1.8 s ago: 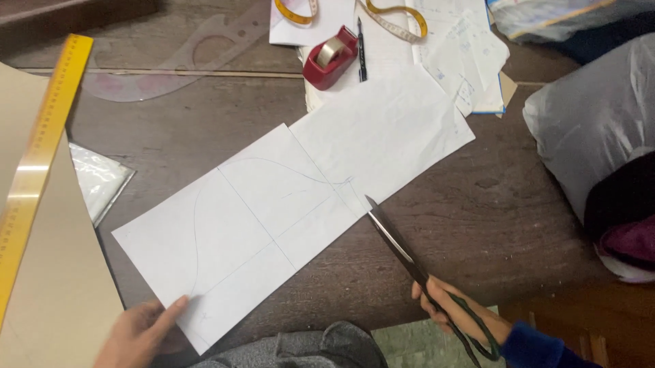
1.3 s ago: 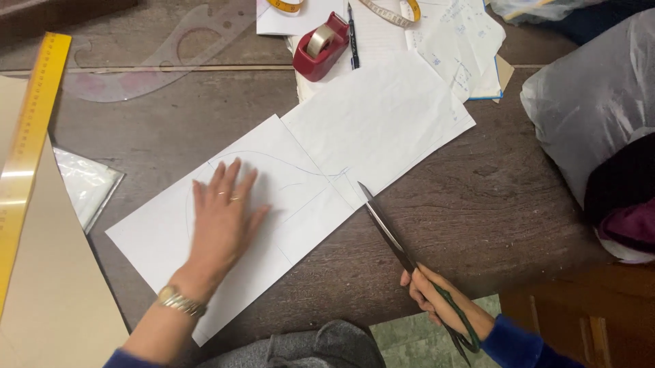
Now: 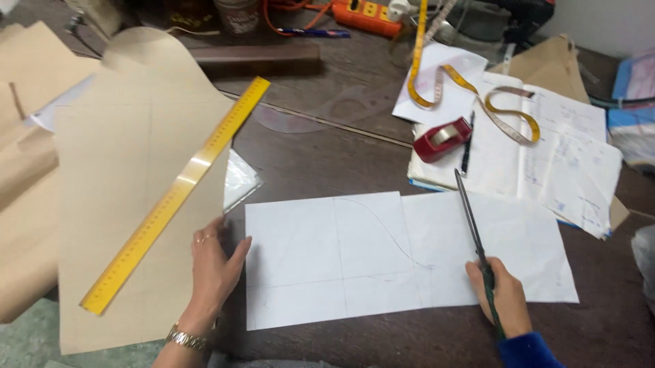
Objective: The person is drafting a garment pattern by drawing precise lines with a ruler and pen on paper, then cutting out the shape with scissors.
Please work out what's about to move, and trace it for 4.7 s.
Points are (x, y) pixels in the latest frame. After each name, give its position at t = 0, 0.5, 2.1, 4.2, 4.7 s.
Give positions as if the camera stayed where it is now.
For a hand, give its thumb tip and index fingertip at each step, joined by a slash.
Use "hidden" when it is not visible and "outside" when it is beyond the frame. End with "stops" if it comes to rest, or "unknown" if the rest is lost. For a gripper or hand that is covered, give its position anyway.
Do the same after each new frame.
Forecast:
large green-handled scissors: (481, 256) (475, 262) (486, 255) (530, 154) (536, 164)
yellow straight ruler: (182, 186) (182, 186) (361, 96) (363, 102) (363, 102)
left hand: (250, 240)/(225, 217) (241, 215)/(232, 196) (321, 111)/(318, 85) unknown
right hand: (469, 266)/(475, 270) (465, 275)/(473, 298) (473, 276)/(480, 283) (522, 180)/(533, 170) (488, 229)/(517, 212)

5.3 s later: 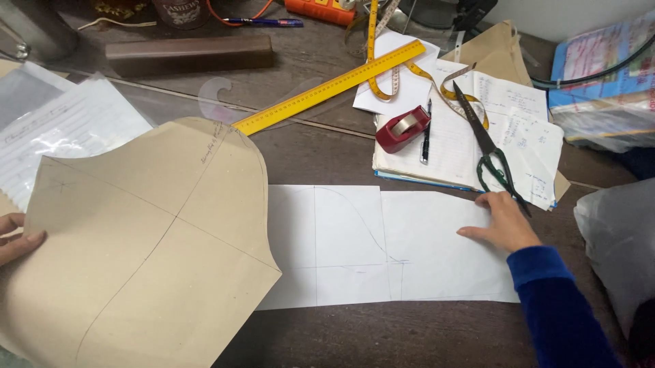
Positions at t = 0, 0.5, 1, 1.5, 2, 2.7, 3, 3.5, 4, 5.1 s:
white paper with drafted curve: (385, 245) (386, 247) (387, 246) (385, 248) (393, 245) (392, 263) (392, 260) (389, 278) (400, 277) (405, 276)
tan cardboard sleeve pattern: (128, 281) (129, 290) (142, 287) (159, 283) (163, 283) (199, 288) (208, 298) (254, 300) (178, 260) (121, 162)
black pen: (427, 131) (427, 131) (427, 131) (427, 131) (427, 131) (427, 131) (427, 131) (427, 131) (427, 131) (441, 128)
left hand: (43, 234)/(36, 228) (36, 247)/(37, 240) (60, 235)/(57, 228) (92, 216)/(93, 208) (100, 218)/(101, 211) (148, 218)/(151, 214) (167, 225)/(171, 211) (220, 234)/(222, 232) (121, 194)/(121, 192) (229, 87)/(234, 79)
right hand: (461, 232)/(477, 204) (459, 227)/(470, 215) (458, 229)/(470, 208) (416, 223)/(420, 192) (428, 221)/(443, 209) (443, 258)/(453, 253) (412, 237)/(414, 233) (369, 237)/(371, 240) (377, 296)/(391, 302) (429, 143)/(446, 120)

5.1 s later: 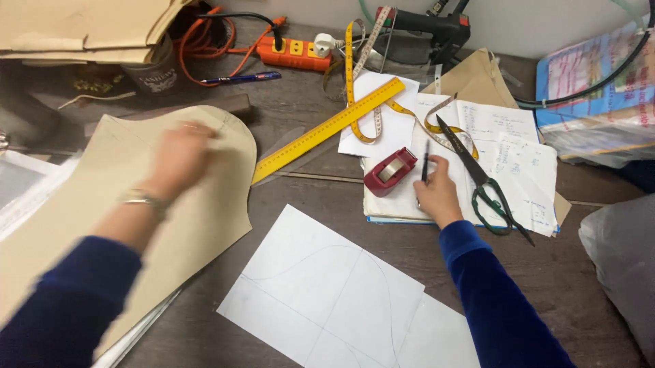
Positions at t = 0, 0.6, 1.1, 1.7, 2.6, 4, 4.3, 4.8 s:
yellow straight ruler: (310, 140) (331, 110) (431, 238) (458, 337) (453, 322) (457, 313) stops
tan cardboard sleeve pattern: (102, 240) (115, 232) stops
black pen: (425, 169) (522, 194) (433, 245) (470, 337) (428, 308) (427, 302) stops
left hand: (207, 149)/(212, 139) (285, 139)/(278, 144) (390, 220)/(373, 221) (369, 308)/(367, 273) (368, 301)/(368, 271) (369, 297)/(366, 265) stops
right hand: (415, 186)/(429, 159) (512, 177)/(509, 187) (392, 272)/(408, 239) (445, 350)/(450, 325) (407, 309)/(411, 300) (406, 302)/(413, 295) stops

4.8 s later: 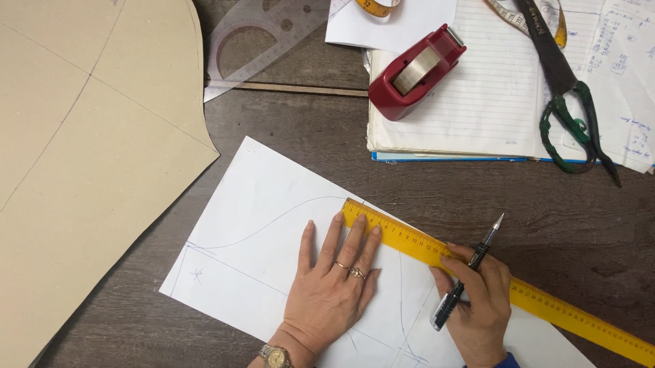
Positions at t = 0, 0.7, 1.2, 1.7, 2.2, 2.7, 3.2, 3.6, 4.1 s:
yellow straight ruler: (511, 291) (501, 291) (499, 288) (496, 288) (494, 289) (500, 290) (501, 290) (466, 279) (9, 191)
black pen: (468, 273) (453, 202) (367, 152) (355, 162) (428, 154) (511, 274) (507, 278) (494, 291) (621, 336)
left hand: (380, 269)/(379, 228) (380, 273)/(379, 228) (380, 273)/(379, 229) (379, 273)/(378, 228) (377, 273)/(376, 229) (367, 268)/(375, 231) (295, 204)/(290, 183) (319, 256)/(313, 226) outside
right hand: (433, 270)/(446, 262) (429, 200)/(402, 187) (343, 175)/(348, 172) (335, 186)/(343, 180) (385, 165)/(388, 169) (477, 292)/(488, 263) (481, 290)/(491, 273) (464, 283)/(471, 283) (602, 288)/(587, 253)

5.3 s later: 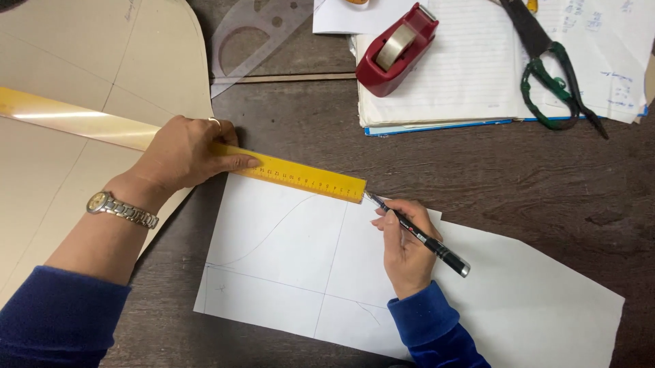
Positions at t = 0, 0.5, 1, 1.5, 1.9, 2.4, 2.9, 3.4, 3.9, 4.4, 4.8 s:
yellow straight ruler: (148, 138) (152, 141) (152, 138) (152, 137) (154, 137) (152, 137) (151, 136) (149, 136) (129, 136) (57, 159) outside
black pen: (418, 233) (423, 236) (426, 237) (427, 239) (427, 239) (427, 239) (423, 237) (425, 240) (433, 237) (418, 236) (418, 234)
left hand: (258, 167)/(233, 153) (257, 168)/(232, 154) (257, 168)/(230, 153) (260, 168)/(232, 152) (260, 170)/(228, 153) (258, 169)/(226, 152) (257, 167)/(222, 155) (255, 168)/(222, 154) (259, 169)/(224, 155) (260, 181)/(217, 166) (256, 194)/(236, 212)
right hand: (391, 213)/(388, 205) (398, 216)/(391, 208) (399, 216)/(392, 210) (398, 218)/(391, 211) (399, 218)/(391, 213) (397, 219)/(390, 214) (396, 218)/(390, 210) (397, 221)/(389, 215) (405, 215)/(398, 209) (404, 206)/(397, 194) (403, 207)/(397, 195)

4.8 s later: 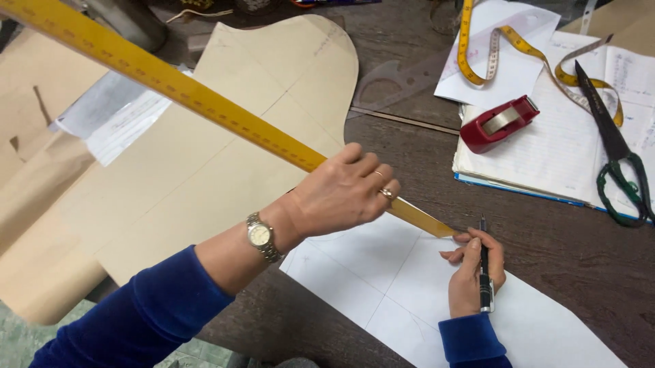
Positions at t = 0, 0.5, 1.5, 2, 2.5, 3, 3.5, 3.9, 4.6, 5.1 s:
yellow straight ruler: (261, 133) (251, 159) (613, 176) (608, 188) stops
tan cardboard sleeve pattern: (194, 174) (194, 174) (194, 174) (203, 165) (195, 165) (279, 262) (276, 279) (264, 321) (334, 363) (353, 357)
black pen: (484, 268) (485, 267) (621, 253) (568, 247) (511, 240) (449, 233) (412, 303) (390, 351) (462, 285) (452, 254)
left hand: (395, 183)/(373, 192) (391, 196)/(383, 202) (338, 231)/(340, 207) (289, 219)/(298, 192) (269, 204)/(287, 175) (356, 332)/(375, 318) (272, 218)/(254, 185) (262, 214)/(231, 230) (286, 275)/(272, 290) (290, 292)/(273, 304)
right hand: (477, 241)/(472, 231) (476, 241)/(471, 231) (596, 237)/(636, 221) outside outside (416, 228)/(425, 205) (398, 302)/(393, 290) (381, 345)/(373, 344) (440, 285)/(441, 276) (434, 257)/(432, 249)

